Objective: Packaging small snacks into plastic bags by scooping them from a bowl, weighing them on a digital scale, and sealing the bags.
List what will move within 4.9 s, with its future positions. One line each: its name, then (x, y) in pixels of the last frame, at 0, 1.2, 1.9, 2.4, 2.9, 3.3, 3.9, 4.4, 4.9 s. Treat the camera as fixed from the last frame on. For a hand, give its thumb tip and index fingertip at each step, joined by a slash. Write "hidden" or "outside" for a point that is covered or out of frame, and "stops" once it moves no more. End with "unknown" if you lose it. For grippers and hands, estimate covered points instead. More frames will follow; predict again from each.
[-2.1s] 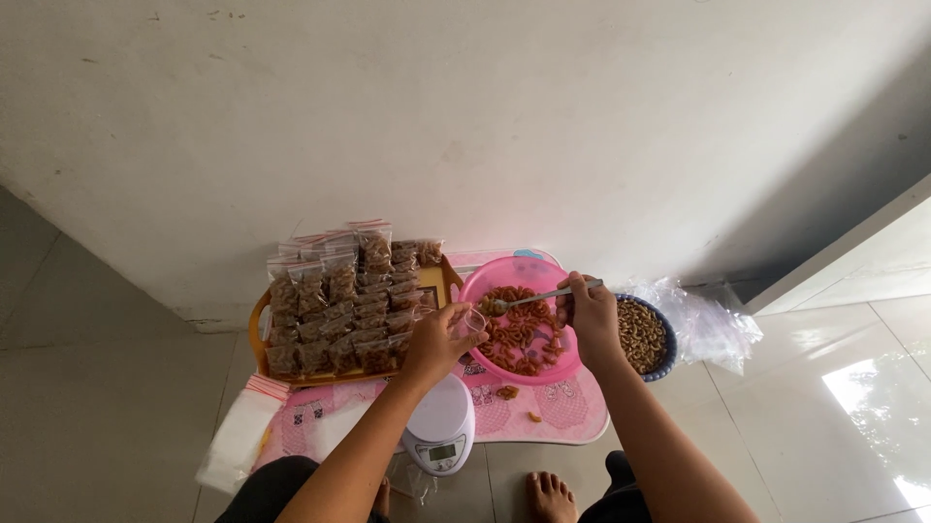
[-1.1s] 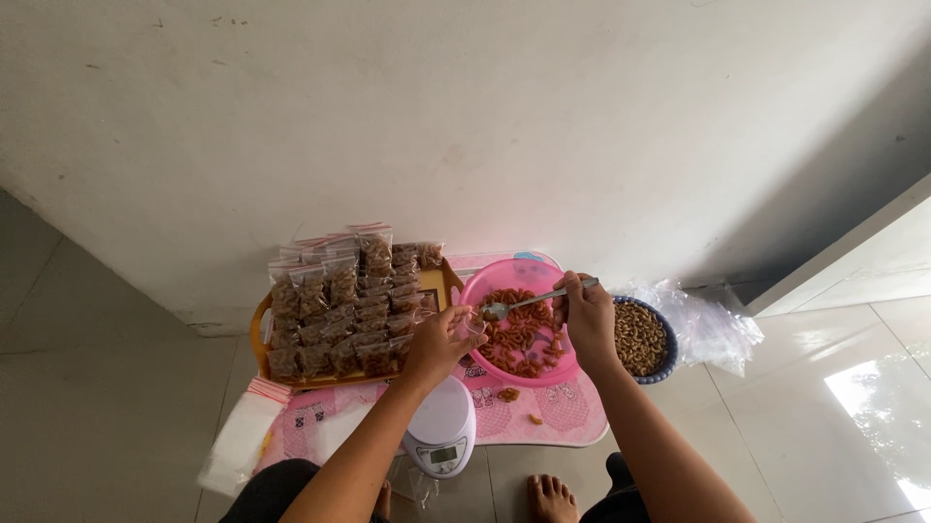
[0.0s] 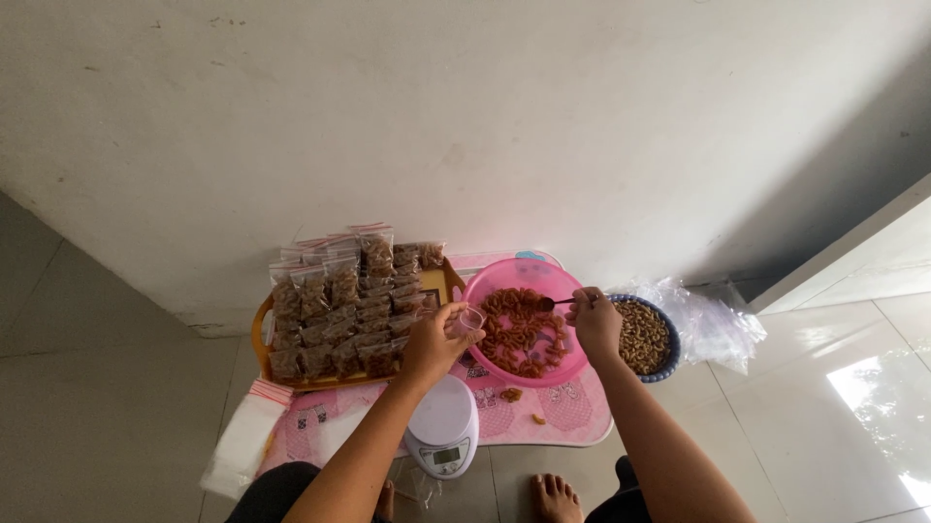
metal spoon: (564, 301) (545, 297) (540, 300) (541, 298) (537, 298) (553, 298) (533, 329) (535, 313) (545, 301)
right hand: (578, 293)/(572, 299) (582, 275)/(562, 288) (575, 275)/(555, 292) (574, 275)/(554, 291) (571, 275)/(551, 292) (578, 279)/(565, 293) (542, 311)/(539, 330) (567, 292)/(551, 305) (580, 277)/(561, 291)

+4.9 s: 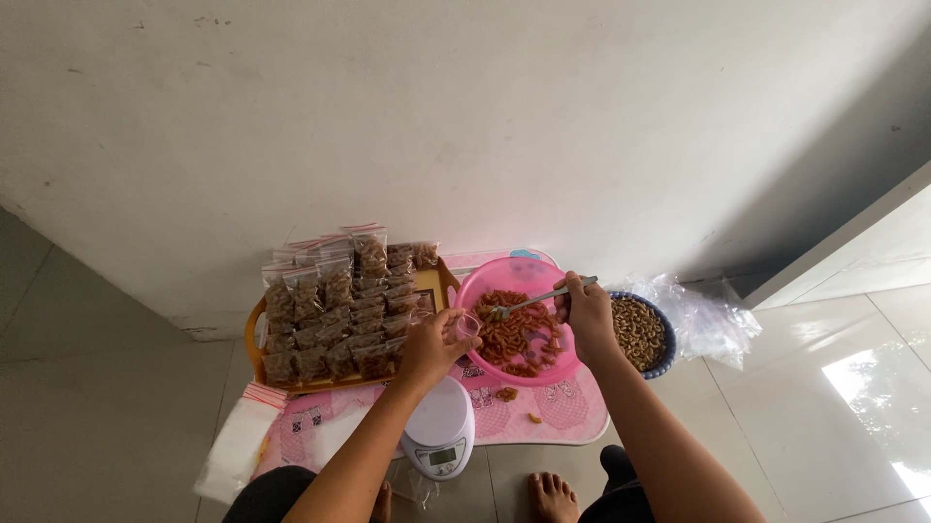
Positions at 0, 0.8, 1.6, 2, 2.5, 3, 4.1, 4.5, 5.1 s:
metal spoon: (540, 298) (535, 299) (534, 297) (527, 295) (559, 318) (527, 325) (530, 297) stops
right hand: (574, 274)/(555, 288) (569, 273)/(549, 289) (569, 272)/(550, 289) (558, 269)/(541, 288) (567, 284)/(568, 302) (544, 310)/(537, 325) (564, 274)/(545, 289) stops

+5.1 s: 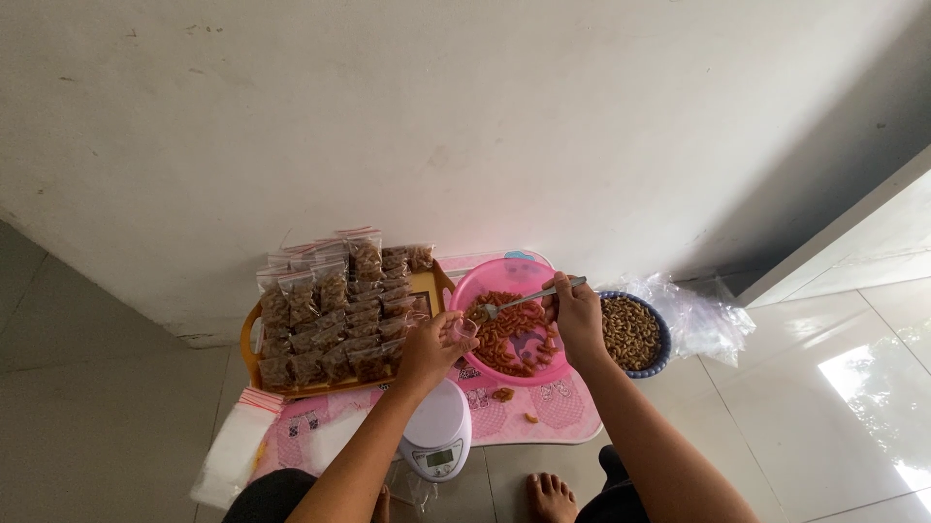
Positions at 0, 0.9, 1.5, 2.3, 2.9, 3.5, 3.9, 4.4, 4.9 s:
metal spoon: (529, 298) (525, 298) (543, 310) (525, 313) (531, 295) (525, 297) (522, 296) (548, 339) (519, 322)
right hand: (563, 275)/(544, 290) (560, 274)/(539, 291) (556, 291)/(550, 303) (555, 291)/(539, 303) (563, 270)/(544, 287) (559, 270)/(540, 288) (556, 269)/(538, 286) (554, 308)/(558, 323) (547, 299)/(534, 313)

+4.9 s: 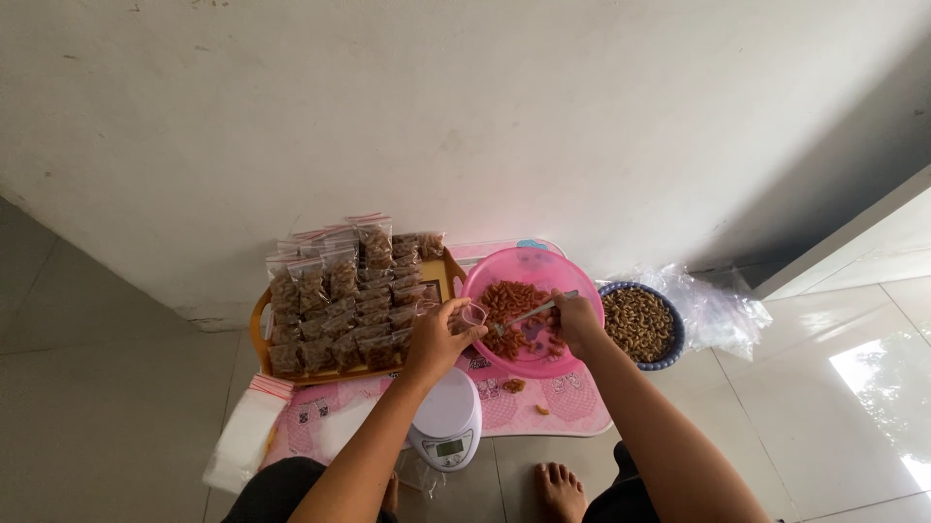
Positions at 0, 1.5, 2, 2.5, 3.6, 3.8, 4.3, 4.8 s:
metal spoon: (531, 312) (536, 288) (534, 287) (548, 283) (545, 292) (552, 283) (538, 284) (533, 281)
right hand: (559, 289)/(546, 303) (572, 263)/(552, 280) (570, 261)/(549, 280) (579, 259)/(561, 277) (578, 270)/(560, 283) (586, 261)/(566, 276) (572, 260)/(553, 277) (563, 260)/(545, 278)

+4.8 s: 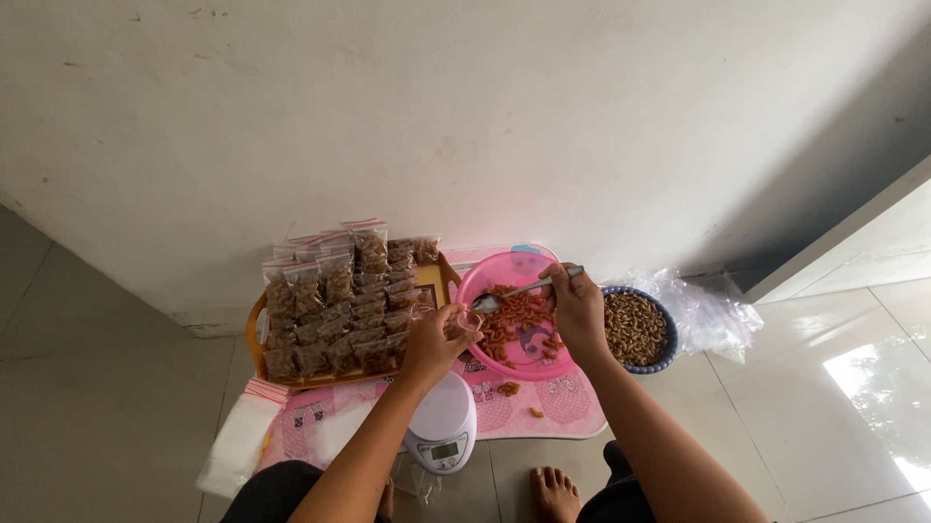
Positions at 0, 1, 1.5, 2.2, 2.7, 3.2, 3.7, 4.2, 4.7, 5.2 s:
metal spoon: (528, 286) (520, 324) (533, 301) (531, 286) (530, 286) (525, 288) (525, 287) (533, 281) (537, 313) (553, 308)
small clear zip bag: (464, 323) (458, 319) (460, 320) (462, 321) (463, 321) (462, 322) (463, 322) (462, 321) (452, 315) (429, 344)
left hand: (476, 333)/(459, 305) (473, 322)/(460, 305) (475, 324)/(461, 307) (480, 331)/(462, 308) (479, 332)/(462, 309) (478, 330)/(461, 308) (478, 330)/(459, 308) (475, 331)/(458, 308) (466, 315)/(456, 298) (440, 348)/(433, 331)
right hand: (557, 266)/(540, 283) (541, 301)/(534, 318) (565, 280)/(548, 292) (567, 265)/(545, 277) (564, 265)/(544, 279) (562, 266)/(543, 280) (563, 265)/(542, 279) (568, 261)/(548, 274) (550, 298)/(543, 311) (582, 282)/(569, 295)

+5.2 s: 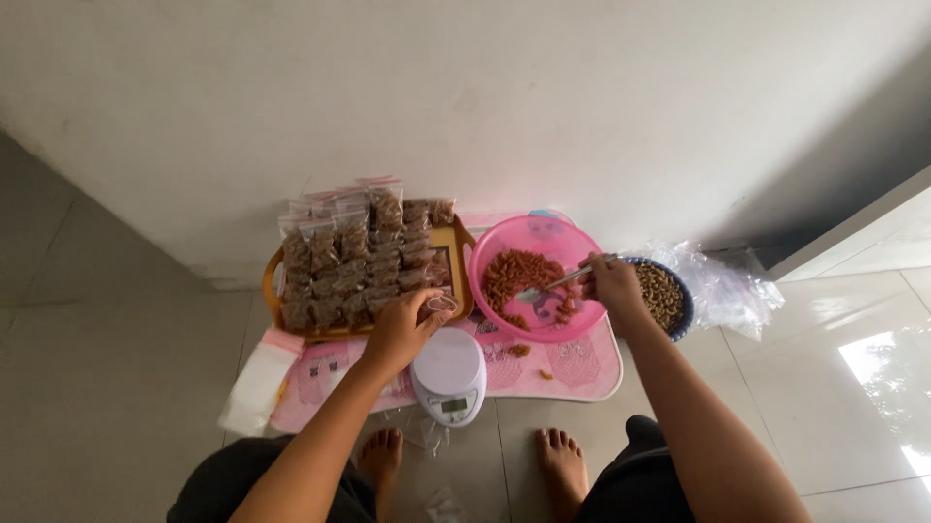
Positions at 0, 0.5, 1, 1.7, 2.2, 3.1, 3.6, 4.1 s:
metal spoon: (564, 279) (603, 286) (630, 288) (605, 292) (554, 280) (525, 266) (541, 262) (569, 261)
small clear zip bag: (438, 307) (459, 346) (452, 351) (461, 353) (466, 314) (468, 277) (467, 272) (433, 285)
left hand: (449, 312)/(442, 295) (474, 358)/(467, 330) (454, 318)/(435, 291) (476, 375)/(461, 330) (485, 322)/(468, 304) (481, 296)/(472, 270) (479, 291)/(469, 266) (449, 304)/(438, 279)
right hand: (596, 254)/(582, 267) (646, 260)/(626, 274) (681, 266)/(656, 276) (654, 267)/(632, 278) (596, 254)/(578, 264) (562, 243)/(544, 256) (582, 241)/(563, 251) (599, 247)/(586, 255)

